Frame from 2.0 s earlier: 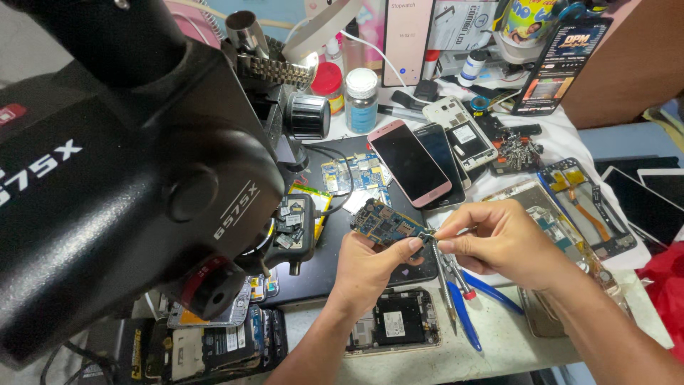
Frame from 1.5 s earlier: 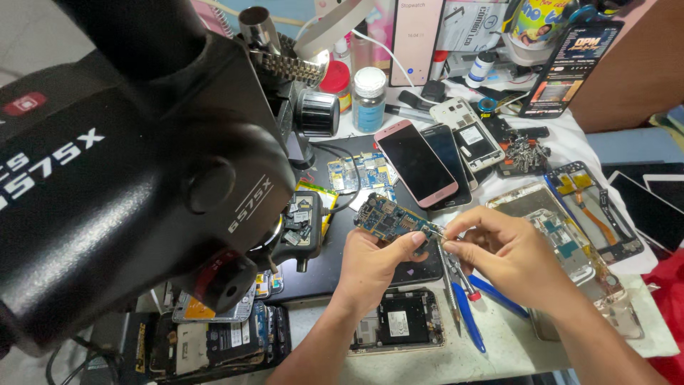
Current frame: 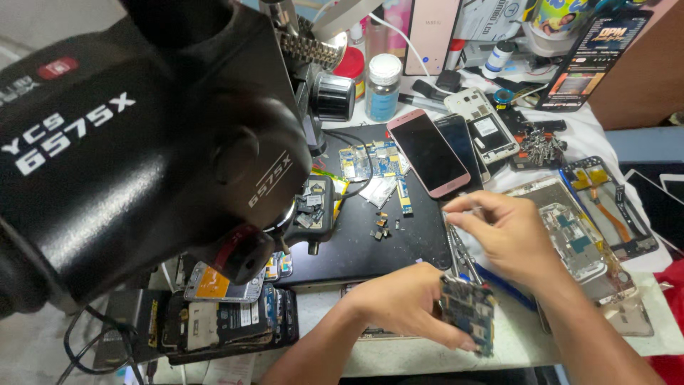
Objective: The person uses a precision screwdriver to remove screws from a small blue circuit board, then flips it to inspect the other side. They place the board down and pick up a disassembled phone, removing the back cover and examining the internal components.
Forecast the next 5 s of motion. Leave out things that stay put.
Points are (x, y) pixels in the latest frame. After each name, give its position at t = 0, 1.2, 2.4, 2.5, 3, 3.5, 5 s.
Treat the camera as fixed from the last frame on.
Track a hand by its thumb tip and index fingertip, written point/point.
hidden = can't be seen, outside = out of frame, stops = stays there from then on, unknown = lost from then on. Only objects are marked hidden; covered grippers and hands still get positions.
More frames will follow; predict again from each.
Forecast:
small blue circuit board: (468, 313) (420, 224) (456, 214) (459, 213) (464, 211) (467, 212) (466, 233)
slim metal tweezers: (481, 214) (491, 236) (526, 263) (527, 263) (532, 260) (533, 259) (544, 249)
left hand: (464, 349)/(469, 334) (427, 219)/(445, 218) (414, 214)/(427, 197) (421, 217)/(426, 200) (428, 223)/(426, 211) (435, 231)/(428, 223) (422, 222)/(429, 204)
right hand: (451, 217)/(448, 211) (463, 242)/(455, 229) (500, 219)/(495, 214) (504, 217)/(499, 212) (503, 225)/(503, 209) (500, 222)/(501, 205) (512, 230)/(512, 211)

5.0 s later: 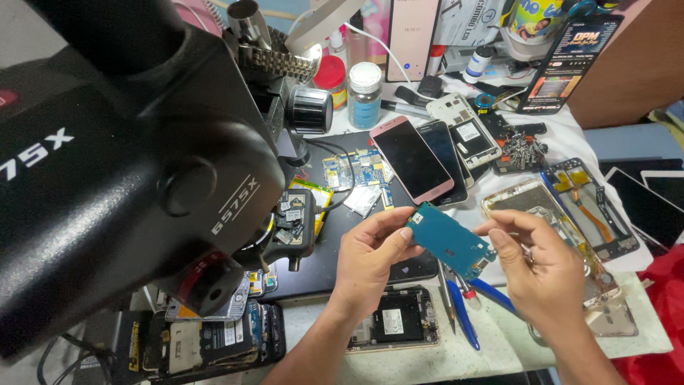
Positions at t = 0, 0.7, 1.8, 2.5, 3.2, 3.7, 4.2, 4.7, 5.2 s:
small blue circuit board: (450, 241) (443, 240) (439, 214) (436, 222) (457, 191) (359, 157) (365, 167) stops
slim metal tweezers: (527, 255) hidden (480, 221) (481, 242) (482, 268) (484, 276) (486, 284) (480, 251) (480, 251)
left hand: (407, 231)/(413, 212) (402, 224)/(415, 214) (413, 245)/(411, 238) (420, 256)/(428, 249) (443, 260)/(427, 227) (397, 251)/(423, 265) (377, 227)/(404, 234) (430, 384)/(417, 270) outside/(436, 272)
right hand: (495, 236)/(495, 217) (461, 247)/(458, 226) (477, 236)/(481, 195) (458, 232)/(449, 228) (466, 204)/(463, 200) (363, 167)/(368, 166) (414, 189)/(426, 202) (425, 380)/(412, 265) (463, 361)/(444, 255)

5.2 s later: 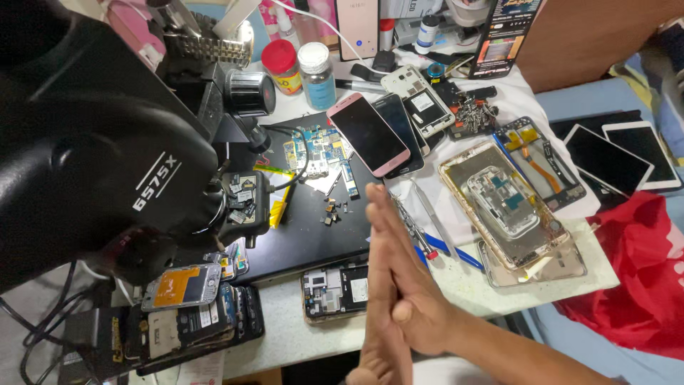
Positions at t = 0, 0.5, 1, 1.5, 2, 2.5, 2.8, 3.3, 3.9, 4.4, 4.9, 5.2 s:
white phone mid-frame: (418, 101) (418, 101) (418, 101) (418, 101) (415, 95) (420, 89) (418, 77) (379, 190) (379, 194) (421, 118) stops
small black Samsung phone: hidden hidden hidden hidden hidden hidden (437, 138) (419, 129) (419, 117) (468, 75) (449, 128) (415, 204)
left hand: (361, 338)/(370, 234) (402, 314)/(393, 241) (418, 325)/(437, 254) (407, 266)/(398, 236) (400, 258)/(394, 234) (402, 248)/(396, 224) (396, 216)/(389, 191) (377, 213)/(379, 197) (378, 217)/(381, 200) (426, 130)/(416, 132) (411, 118)/(407, 122) (402, 176)/(431, 191)
right hand: (392, 314)/(375, 217) (401, 354)/(360, 258) (416, 381)/(342, 297) (451, 121)/(449, 112) (418, 118)/(439, 97) (427, 92)/(440, 83) (440, 94)/(448, 89) (429, 129)/(432, 116) (428, 124)/(439, 128) (488, 89)/(488, 87) (478, 138)/(470, 124) (435, 185)/(416, 168)

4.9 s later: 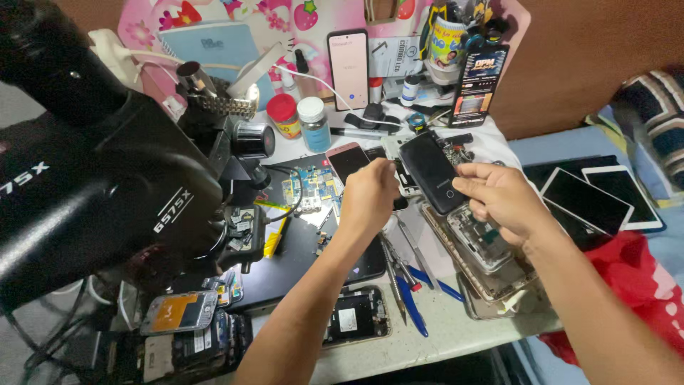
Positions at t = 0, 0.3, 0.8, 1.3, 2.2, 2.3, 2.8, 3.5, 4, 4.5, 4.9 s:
small black Samsung phone: (433, 173) (401, 239) (367, 223) (359, 227) (366, 229) (365, 227) (356, 226) (361, 227) (362, 231) (359, 234) (363, 229)
left hand: (397, 165)/(396, 168) (387, 214)/(414, 228) (368, 238)/(350, 183) (362, 232)/(346, 185) (371, 236)/(352, 184) (371, 237)/(351, 185) (336, 214)/(348, 185) (346, 216)/(362, 209) (343, 216)/(364, 203) (353, 217)/(366, 223) (351, 217)/(362, 224)
right hand: (457, 182)/(451, 170) (417, 222)/(400, 208) (382, 276)/(374, 229) (378, 272)/(370, 232) (385, 274)/(377, 235) (387, 273)/(377, 235) (393, 257)/(381, 231) (356, 286)/(365, 252) (357, 280)/(375, 237) (355, 276)/(366, 203) (375, 260)/(382, 252)

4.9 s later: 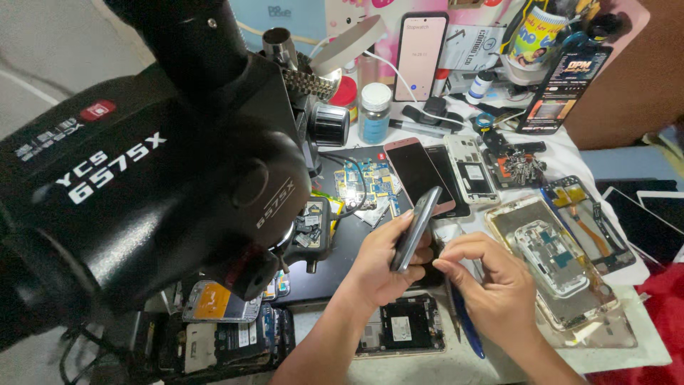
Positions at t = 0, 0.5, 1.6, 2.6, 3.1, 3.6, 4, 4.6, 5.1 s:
small black Samsung phone: (417, 229) (425, 226) (427, 232) (433, 239) (438, 242) (439, 247) (438, 246) (442, 241) (456, 254)
left hand: (405, 215)/(419, 225) (410, 221)/(428, 203) (404, 213)/(402, 189) (438, 270)/(434, 200) (443, 277)/(441, 208) (439, 267)/(451, 235) (436, 265)/(447, 238) (435, 255)/(431, 232) (419, 246)/(450, 245)
right hand: (440, 266)/(448, 258) (428, 275)/(440, 229) (451, 274)/(449, 239) (447, 287)/(449, 237) (449, 278)/(459, 238) (461, 262)/(469, 237) (462, 258)/(474, 246) (474, 257)/(496, 230) (494, 255)/(499, 220)

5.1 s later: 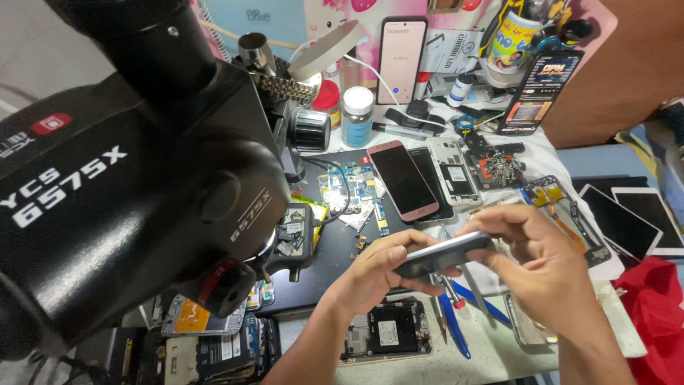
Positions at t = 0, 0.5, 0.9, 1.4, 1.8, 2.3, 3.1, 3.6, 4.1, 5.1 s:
small black Samsung phone: (442, 255) (426, 246) (427, 246) (435, 242) (428, 236) (426, 238) (424, 239) (422, 238) (420, 238) (404, 226)
left hand: (405, 247)/(437, 245) (403, 243)/(434, 224) (407, 242)/(427, 231) (412, 244)/(430, 235) (407, 235)/(425, 226) (405, 234)/(425, 224) (408, 233)/(426, 225) (410, 232)/(427, 224) (408, 231)/(426, 222) (382, 212)/(411, 201)
right hand: (480, 254)/(483, 219) (446, 241)/(468, 220) (437, 249)/(461, 226) (431, 251)/(466, 232) (425, 243)/(457, 219) (425, 241)/(456, 215) (426, 245)/(452, 221) (426, 243)/(443, 216) (430, 239)/(443, 218) (427, 276)/(432, 260)

